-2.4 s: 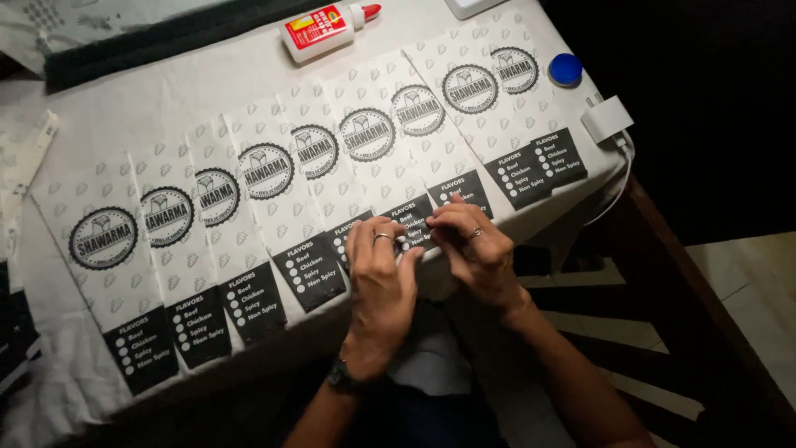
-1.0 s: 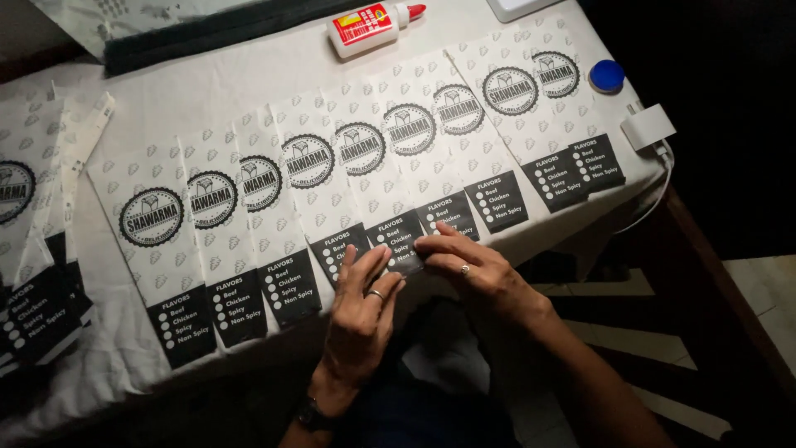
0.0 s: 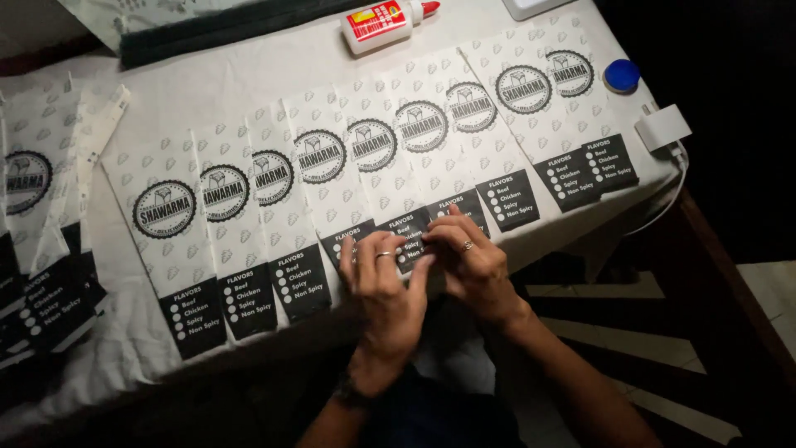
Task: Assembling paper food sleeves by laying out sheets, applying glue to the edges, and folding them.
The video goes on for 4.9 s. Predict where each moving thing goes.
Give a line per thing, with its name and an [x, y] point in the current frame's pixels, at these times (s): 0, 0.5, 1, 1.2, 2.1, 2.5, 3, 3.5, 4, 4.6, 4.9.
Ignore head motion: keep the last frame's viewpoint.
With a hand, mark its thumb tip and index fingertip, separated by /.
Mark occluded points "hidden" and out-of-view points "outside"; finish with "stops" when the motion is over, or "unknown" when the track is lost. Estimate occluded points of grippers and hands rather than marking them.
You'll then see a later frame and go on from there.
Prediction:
left hand: [424, 253]/[404, 242] [397, 286]/[397, 274] [356, 294]/[353, 284] [355, 297]/[356, 291] [355, 273]/[343, 268] [348, 281]/[350, 271] [319, 315]/[314, 304] [296, 318]/[292, 310] [291, 302]/[279, 313] [300, 297]/[277, 290] [275, 312]/[282, 298]
right hand: [433, 244]/[426, 238] [442, 255]/[423, 244] [401, 291]/[385, 278] [402, 291]/[391, 280] [382, 263]/[374, 259] [368, 270]/[373, 259] [375, 295]/[350, 275] [340, 312]/[324, 299] [317, 292]/[323, 298] [317, 294]/[311, 284] [327, 295]/[311, 281]

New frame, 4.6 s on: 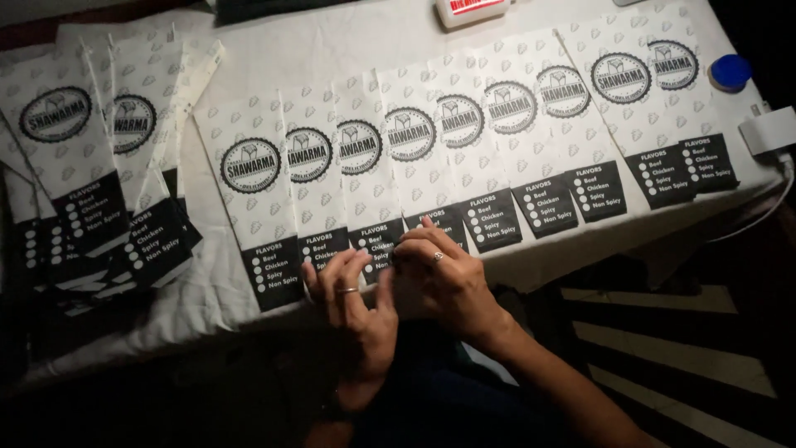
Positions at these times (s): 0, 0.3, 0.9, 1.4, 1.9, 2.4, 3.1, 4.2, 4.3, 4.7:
left hand: [382, 267]/[363, 257] [362, 278]/[369, 266] [322, 299]/[315, 285] [334, 295]/[329, 280] [341, 297]/[331, 281] [336, 299]/[334, 291] [330, 284]/[329, 292] [322, 284]/[315, 278] [319, 287]/[317, 278] [310, 308]/[316, 301]
right hand: [403, 266]/[398, 255] [411, 269]/[399, 252] [366, 301]/[343, 275] [370, 298]/[350, 274] [392, 283]/[391, 251] [385, 295]/[363, 280] [367, 284]/[364, 278] [359, 274]/[355, 259] [347, 276]/[355, 259] [375, 289]/[357, 263]

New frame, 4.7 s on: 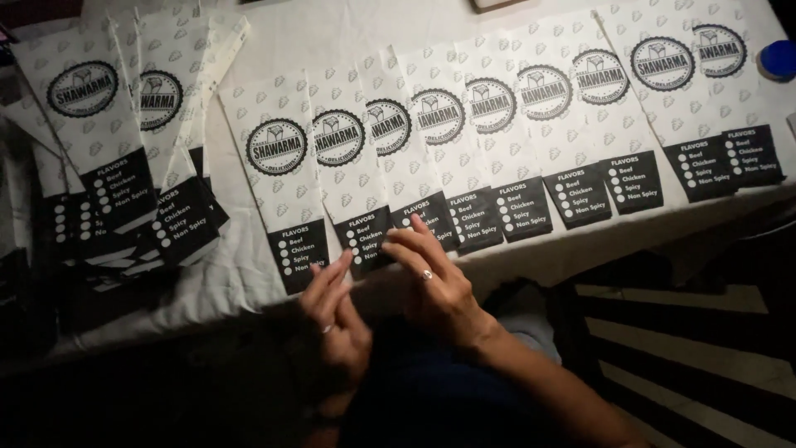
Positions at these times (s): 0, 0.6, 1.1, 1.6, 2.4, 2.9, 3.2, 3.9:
left hand: [338, 293]/[345, 286] [294, 295]/[289, 282] [292, 282]/[291, 288] [289, 284]/[274, 265] [281, 283]/[276, 273] [325, 309]/[318, 294] [517, 358]/[508, 317] [484, 339]/[509, 330]
right hand: [405, 276]/[387, 249] [344, 302]/[321, 281] [336, 277]/[331, 276] [313, 292]/[310, 259] [326, 282]/[315, 260] [530, 331]/[527, 306] [515, 355]/[536, 325] [549, 345]/[550, 341]

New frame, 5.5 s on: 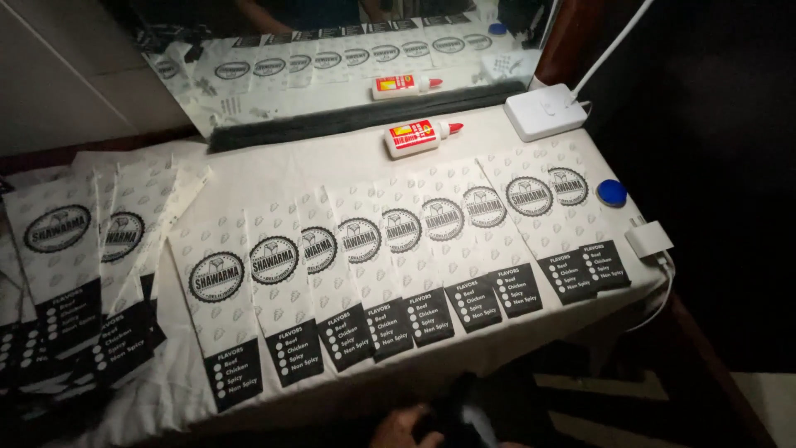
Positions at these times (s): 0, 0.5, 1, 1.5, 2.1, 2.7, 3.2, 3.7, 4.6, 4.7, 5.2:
bunch of printed shawarma paper sleeves: [409, 261] [409, 261] [409, 261] [412, 258] [412, 255] [412, 254] [416, 260] [422, 255] [409, 253] [406, 245] [408, 195]
left hand: [440, 438]/[437, 408] [438, 432]/[427, 422] [389, 443]/[391, 431] [265, 315]/[220, 287] [354, 269]/[302, 241] [384, 273]/[334, 250] [409, 274]/[351, 247] [410, 262]/[382, 250] [405, 234]/[389, 247] [427, 235]/[404, 246] [447, 240]/[422, 229]

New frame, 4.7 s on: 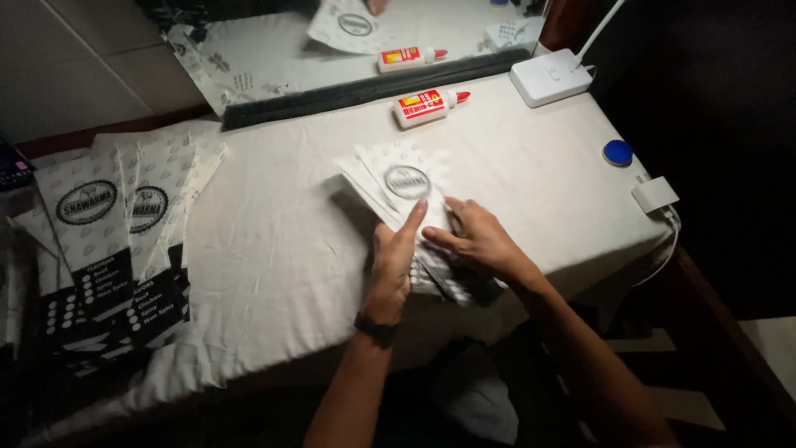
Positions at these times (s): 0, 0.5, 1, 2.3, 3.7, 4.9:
bunch of printed shawarma paper sleeves: [414, 214] [413, 163] [404, 209] [429, 229] [402, 252] [389, 230]
left hand: [435, 197]/[413, 214] [455, 203]/[429, 198] [420, 217]/[399, 189] [391, 246]/[367, 198] [376, 235]/[369, 216] [373, 203]/[360, 179]
right hand: [428, 233]/[449, 198] [463, 235]/[445, 181] [507, 223]/[494, 205] [541, 203]/[543, 192] [538, 189]/[530, 174] [500, 149]/[499, 142]

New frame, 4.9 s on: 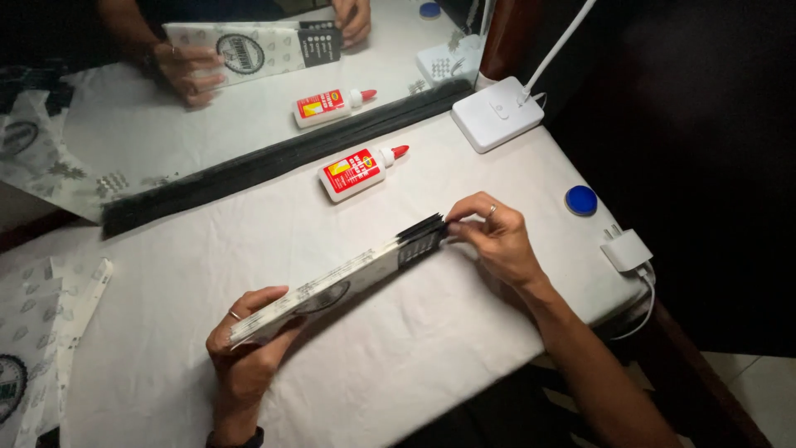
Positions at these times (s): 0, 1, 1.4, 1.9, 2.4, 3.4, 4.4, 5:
left hand: [307, 320]/[285, 294] [299, 322]/[286, 300] [299, 322]/[285, 296] [291, 334]/[282, 289] [292, 326]/[277, 286] [289, 327]/[280, 291] [297, 334]/[283, 291] [302, 327]/[284, 291]
right hand: [451, 226]/[448, 220] [448, 241]/[448, 231] [440, 250]/[448, 235] [441, 256]/[437, 248] [453, 269]/[443, 240] [460, 230]/[452, 219] [448, 248]/[448, 239] [453, 229]/[450, 221]

